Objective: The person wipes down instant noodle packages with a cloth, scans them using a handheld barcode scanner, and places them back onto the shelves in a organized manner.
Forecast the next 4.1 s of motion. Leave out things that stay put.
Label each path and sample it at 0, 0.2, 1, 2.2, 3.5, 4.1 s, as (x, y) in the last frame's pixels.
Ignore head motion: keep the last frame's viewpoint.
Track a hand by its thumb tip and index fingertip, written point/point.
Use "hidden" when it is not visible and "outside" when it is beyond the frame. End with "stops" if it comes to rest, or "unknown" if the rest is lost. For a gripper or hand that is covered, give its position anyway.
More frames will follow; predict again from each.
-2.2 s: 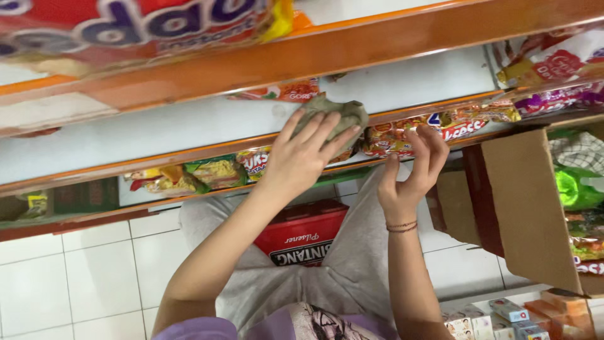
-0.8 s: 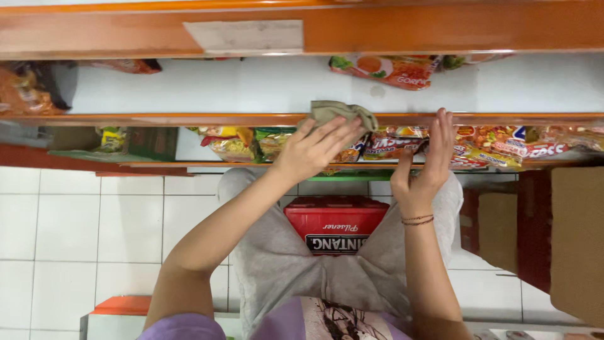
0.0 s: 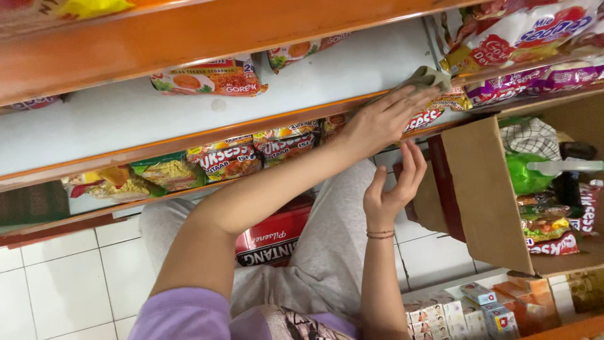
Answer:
olive green cloth: (420, 85) (385, 95) (171, 135) (19, 178) outside (114, 172)
left hand: (397, 117)/(430, 93) (362, 128)/(383, 102) (197, 156)/(192, 127) (69, 183)/(16, 164) outside (101, 188)/(100, 166)
right hand: (384, 166)/(403, 143) (381, 168)/(398, 144) (258, 170)/(248, 151) (72, 191)/(36, 186) (9, 210)/outside (143, 174)/(139, 146)

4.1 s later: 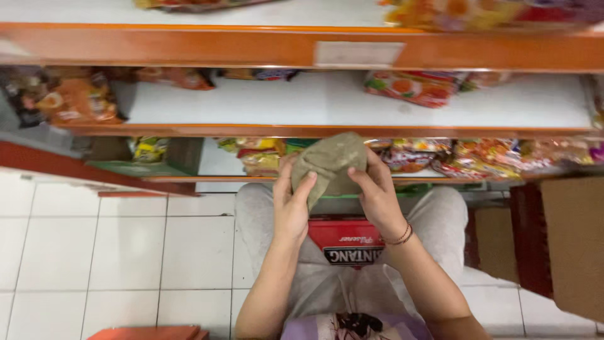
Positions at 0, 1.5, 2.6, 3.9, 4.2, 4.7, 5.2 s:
olive green cloth: (328, 162) hidden outside stops
checkered cloth: outside outside outside (485, 133) (485, 130) (536, 138) (528, 133)
left hand: (316, 174)/(311, 156) outside outside (490, 157)/(537, 142) (498, 152)/(540, 139) (556, 152)/outside (533, 151)/(580, 127)
right hand: (349, 169)/(343, 146) outside outside (545, 237)/(548, 223) (550, 229)/(551, 217) (544, 206)/(547, 195) (552, 180)/(562, 168)

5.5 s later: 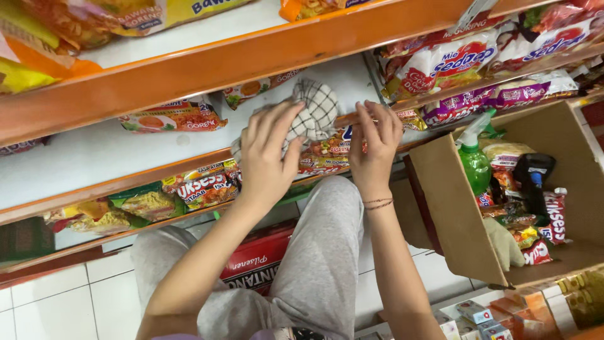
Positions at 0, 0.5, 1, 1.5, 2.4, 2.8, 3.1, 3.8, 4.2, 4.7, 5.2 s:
checkered cloth: (297, 115) (293, 134) (322, 129) (319, 130) (311, 151) (352, 143) (355, 148) (356, 147) (264, 165) (225, 165) (302, 140)
left hand: (301, 139)/(298, 105) (313, 150)/(326, 117) (339, 141)/(361, 109) (338, 151)/(355, 132) (326, 156)/(335, 136) (372, 152)/(376, 122) (370, 156)/(373, 125) (369, 152)/(388, 130) (281, 163)/(290, 143) (250, 175)/(232, 143) (320, 145)/(322, 117)
right hand: (358, 126)/(358, 106) (351, 120)/(350, 113) (395, 118)/(396, 107) (376, 138)/(374, 119) (374, 152)/(371, 140) (385, 162)/(400, 137) (390, 162)/(398, 141) (410, 166)/(413, 157) (360, 165)/(354, 158) (341, 166)/(335, 159) (338, 165)/(333, 158)

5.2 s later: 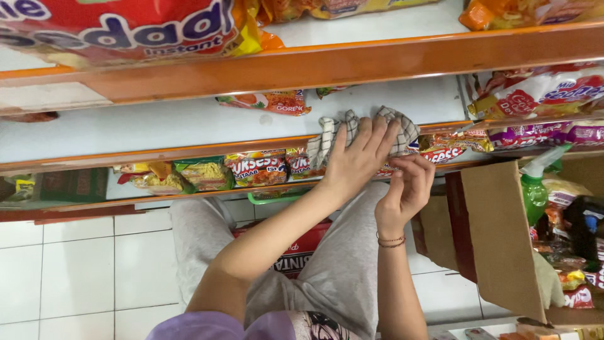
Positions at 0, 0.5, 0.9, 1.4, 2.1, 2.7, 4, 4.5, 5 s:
checkered cloth: (363, 137) (255, 145) (175, 151) (244, 159) (152, 172) (119, 171) (106, 158) outside (24, 170)
left hand: (380, 145)/(393, 117) (271, 149)/(273, 127) (187, 156)/(186, 133) (263, 167)/(267, 145) (175, 176)/(170, 154) (138, 172)/(137, 149) (121, 159)/(113, 131) (19, 172)/outside (41, 169)/outside
right hand: (399, 169)/(395, 161) (335, 163)/(330, 155) (274, 160)/(266, 133) (286, 173)/(277, 152) (278, 171)/(271, 152) (216, 174)/(201, 154) (149, 172)/(124, 154) (97, 179)/(63, 163) (80, 179)/(46, 160)

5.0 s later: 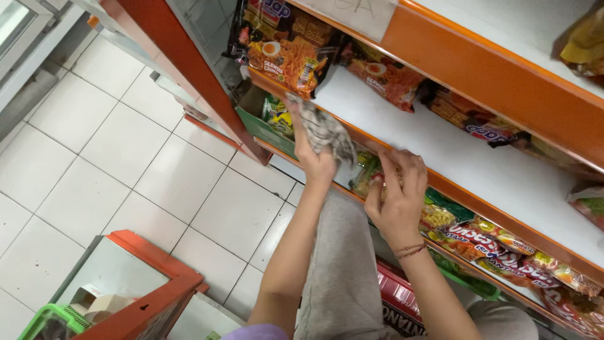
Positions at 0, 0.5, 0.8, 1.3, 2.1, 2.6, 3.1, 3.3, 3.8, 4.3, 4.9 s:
checkered cloth: (324, 130) (305, 117) (277, 103) (335, 142) (288, 119) (267, 128) (355, 156) (376, 166) (461, 217) outside outside
left hand: (330, 136)/(299, 105) (321, 119)/(286, 101) (278, 94)/(259, 83) (351, 153)/(366, 139) (305, 124)/(312, 112) (263, 135)/(233, 113) (376, 173)/(386, 149) (400, 184)/(419, 163) (488, 242)/(480, 214) outside outside
right hand: (381, 179)/(383, 154) (382, 179)/(385, 154) (382, 179)/(382, 154) (374, 187)/(376, 171) (376, 191)/(375, 166) (377, 188)/(379, 161) (432, 227)/(436, 204) (440, 228)/(447, 205) (472, 252)/(491, 220) outside outside

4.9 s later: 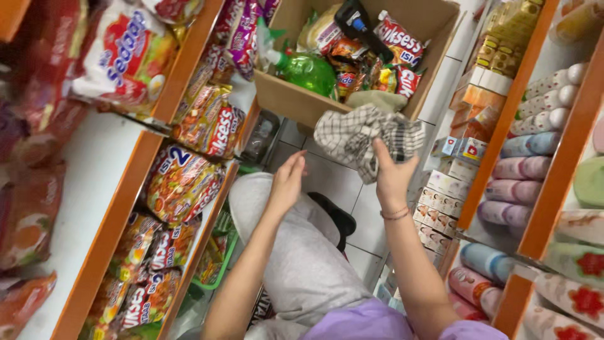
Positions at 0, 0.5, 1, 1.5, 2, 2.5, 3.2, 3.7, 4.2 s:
checkered cloth: (368, 137) (424, 71) (418, 72) (422, 83) (413, 110) (401, 141) (416, 108) (423, 117) (345, 98)
open cardboard box of supplies: (354, 61) (377, 66) (381, 67) (386, 77) (385, 95) (378, 111) (356, 131) (361, 110) (370, 102)
brown cardboard carton: (350, 138) (350, 138) (347, 137) (343, 146) (334, 156) hidden hidden hidden hidden
left hand: (300, 157)/(304, 151) (349, 97)/(347, 116) (335, 141)/(332, 139) (333, 158)/(336, 150) (331, 170)/(334, 165) (336, 183)/(335, 180) (356, 267)/(380, 263) (347, 174)/(363, 157) (347, 144)/(352, 109)
right hand: (379, 142)/(395, 134) (387, 115)/(430, 73) (403, 117)/(407, 80) (409, 128)/(414, 92) (399, 152)/(406, 120) (386, 184)/(396, 154) (445, 129)/(457, 112) (448, 140)/(462, 127) (373, 153)/(371, 129)

